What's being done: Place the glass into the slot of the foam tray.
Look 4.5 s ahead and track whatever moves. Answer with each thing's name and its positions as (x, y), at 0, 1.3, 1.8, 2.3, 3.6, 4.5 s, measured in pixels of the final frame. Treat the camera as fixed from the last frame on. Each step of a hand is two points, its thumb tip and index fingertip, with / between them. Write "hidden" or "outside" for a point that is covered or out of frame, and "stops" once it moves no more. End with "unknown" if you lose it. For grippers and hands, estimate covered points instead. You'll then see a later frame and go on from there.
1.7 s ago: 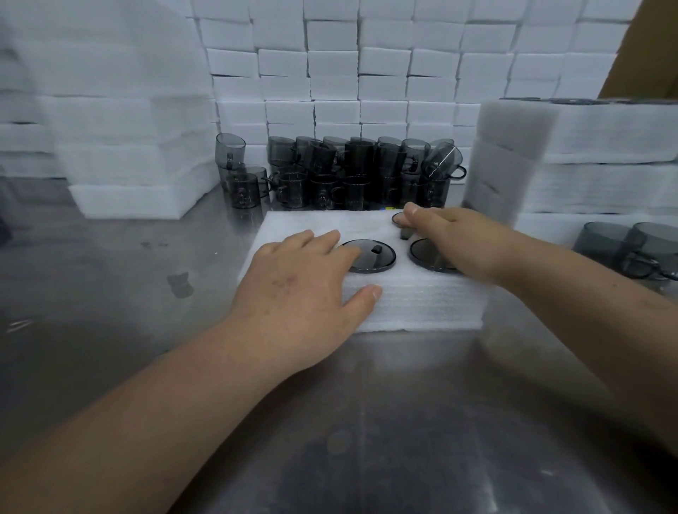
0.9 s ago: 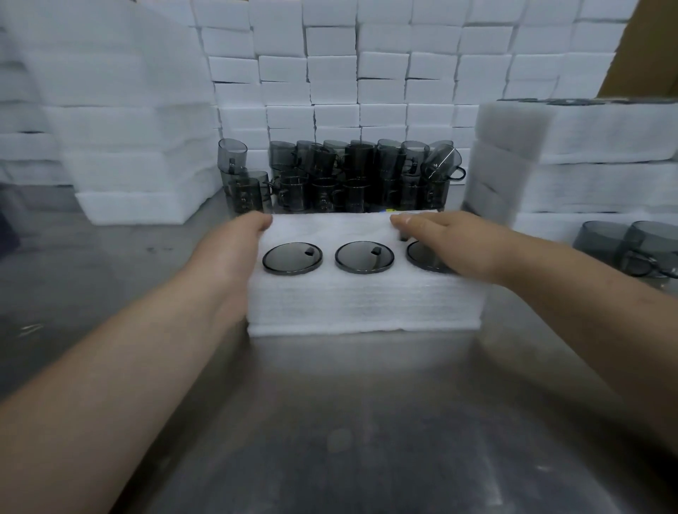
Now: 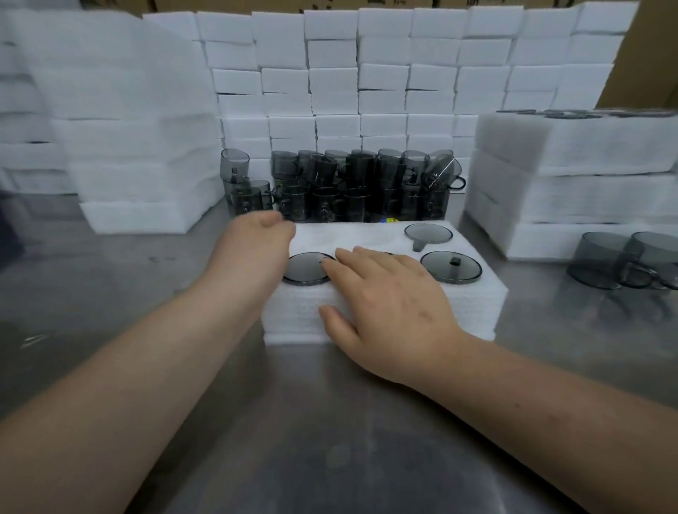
smoky glass mug: (327, 206) (331, 205) (338, 164) (338, 210) (349, 209) (349, 192)
left hand: (295, 226)/(299, 219) (328, 210)/(321, 212) (328, 150)/(328, 154) (340, 190)/(332, 198) (354, 195)/(355, 174) (345, 176)/(339, 165)
right hand: (327, 311)/(335, 272) (330, 303)/(328, 276) (330, 299)/(333, 278) (330, 298)/(334, 278) (333, 291)/(328, 262) (359, 197)/(358, 174)

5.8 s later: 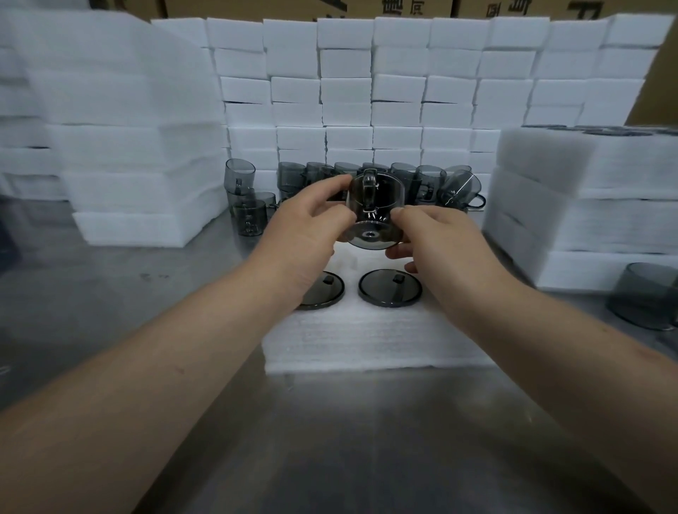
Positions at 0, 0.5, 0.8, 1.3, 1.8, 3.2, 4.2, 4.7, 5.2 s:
smoky glass mug: (374, 212) (375, 209) (380, 207) (373, 203) (363, 208) (398, 189) (361, 194) (351, 199) (356, 193)
left hand: (357, 210)/(374, 170) (360, 204)/(372, 173) (364, 189)/(370, 173) (356, 173)/(360, 200) (375, 195)/(351, 184) (395, 231)/(358, 154) (361, 223)/(328, 138) (380, 224)/(341, 183) (393, 221)/(360, 174)
right hand: (393, 208)/(388, 228) (395, 198)/(383, 231) (403, 180)/(384, 223) (405, 182)/(377, 220) (399, 183)/(386, 202) (420, 170)/(394, 200) (409, 208)/(387, 195) (405, 213)/(381, 201) (413, 198)/(404, 181)

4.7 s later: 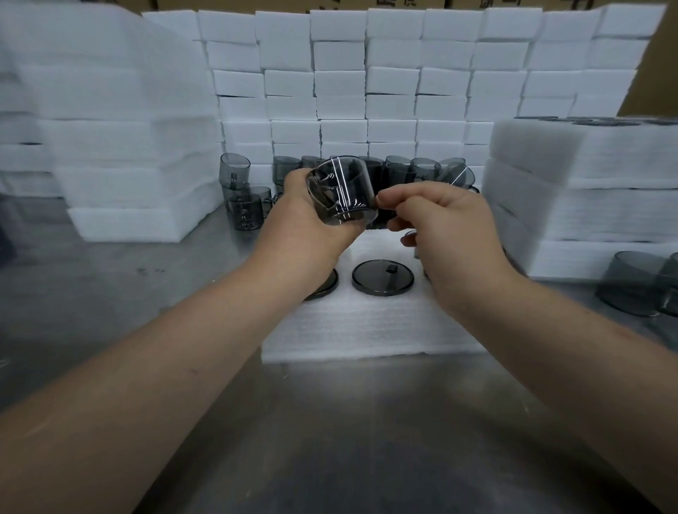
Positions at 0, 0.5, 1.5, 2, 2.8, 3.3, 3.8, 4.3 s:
smoky glass mug: (344, 191) (349, 185) (376, 183) (347, 178) (381, 211) (375, 220) (370, 222) (372, 225)
left hand: (373, 215)/(335, 176) (385, 212)/(353, 166) (377, 215)/(353, 154) (355, 203)/(324, 149) (319, 213)/(331, 187) (335, 224)/(360, 184) (332, 223)/(357, 188) (337, 229)/(359, 194)
right hand: (397, 204)/(373, 192) (405, 189)/(396, 172) (394, 166)/(389, 168) (400, 161)/(402, 143) (376, 200)/(389, 171) (371, 219)/(380, 202) (384, 213)/(377, 187) (380, 216)/(376, 205)

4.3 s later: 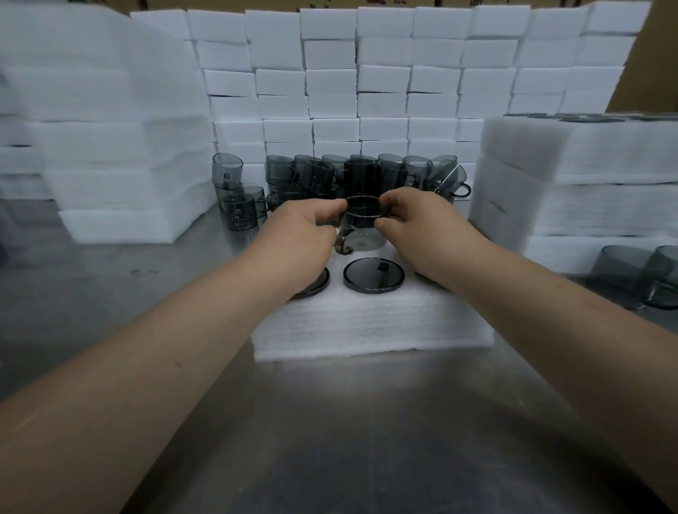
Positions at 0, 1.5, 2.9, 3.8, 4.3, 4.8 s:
smoky glass mug: (363, 224) (359, 237) stops
smoky glass mug: hidden (357, 211) (357, 211) (357, 211) (359, 208) (365, 156)
left hand: (329, 228)/(350, 193) (318, 234)/(345, 208) (343, 241)/(354, 241) (332, 200)/(348, 196) (350, 222)/(347, 226) (358, 156)/(354, 163)
right hand: (371, 215)/(367, 203) (384, 227)/(361, 231) (368, 237)/(359, 256) (359, 238)/(372, 261) (355, 238)/(365, 261) (352, 237)/(361, 206)

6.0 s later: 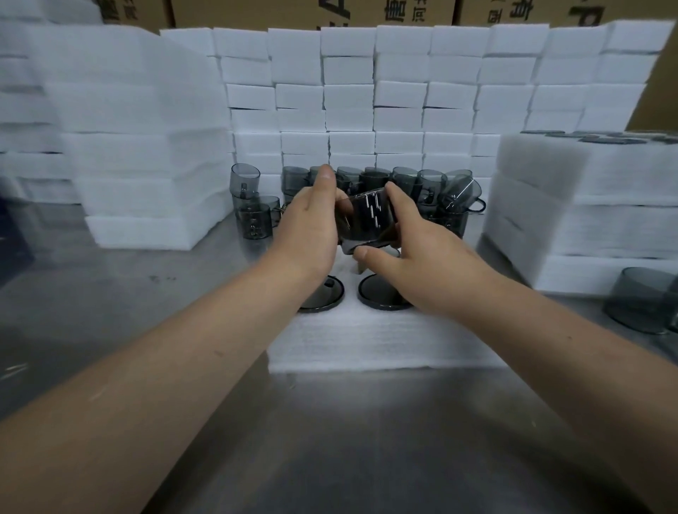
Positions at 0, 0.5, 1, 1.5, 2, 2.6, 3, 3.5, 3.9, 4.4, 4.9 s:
smoky glass mug: (369, 219) (385, 201) (382, 204) (380, 207) (381, 207) (381, 198) (384, 196) (373, 200) (361, 201) (383, 217) (378, 221)
left hand: (326, 163)/(351, 208) (303, 148)/(357, 180) (340, 177)/(366, 192) (361, 188)/(359, 189) (355, 177)/(360, 216) (351, 177)/(363, 201) (354, 191)/(368, 194) (349, 179)/(367, 206) (330, 177)/(357, 208) (385, 214)/(358, 203) (376, 204)/(379, 163)
right hand: (352, 244)/(384, 173) (376, 215)/(398, 181) (376, 208)/(373, 200) (378, 223)/(371, 205) (384, 214)/(382, 234) (384, 202)/(392, 158) (386, 219)/(396, 148) (381, 227)/(400, 156) (375, 227)/(393, 157) (358, 238)/(398, 157) (370, 230)/(398, 161)

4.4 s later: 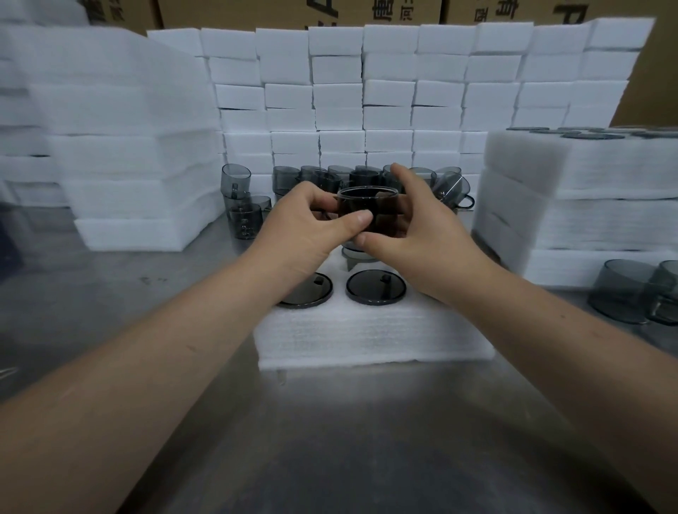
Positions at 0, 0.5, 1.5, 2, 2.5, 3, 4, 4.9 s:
smoky glass mug: (369, 214) (364, 218) (313, 231) (308, 234) (308, 239) (307, 240) (307, 241) (308, 247)
left hand: (371, 212)/(345, 201) (362, 202)/(365, 161) (331, 215)/(291, 237) (330, 228)/(276, 239) (328, 232)/(280, 243) (328, 234)/(284, 240) (329, 237)/(284, 242) (338, 202)/(336, 204)
right hand: (345, 235)/(384, 155) (356, 227)/(384, 159) (359, 227)/(366, 188) (357, 230)/(358, 199) (356, 229)/(355, 204) (356, 230)/(353, 205) (354, 232)/(352, 207) (351, 236)/(348, 214)

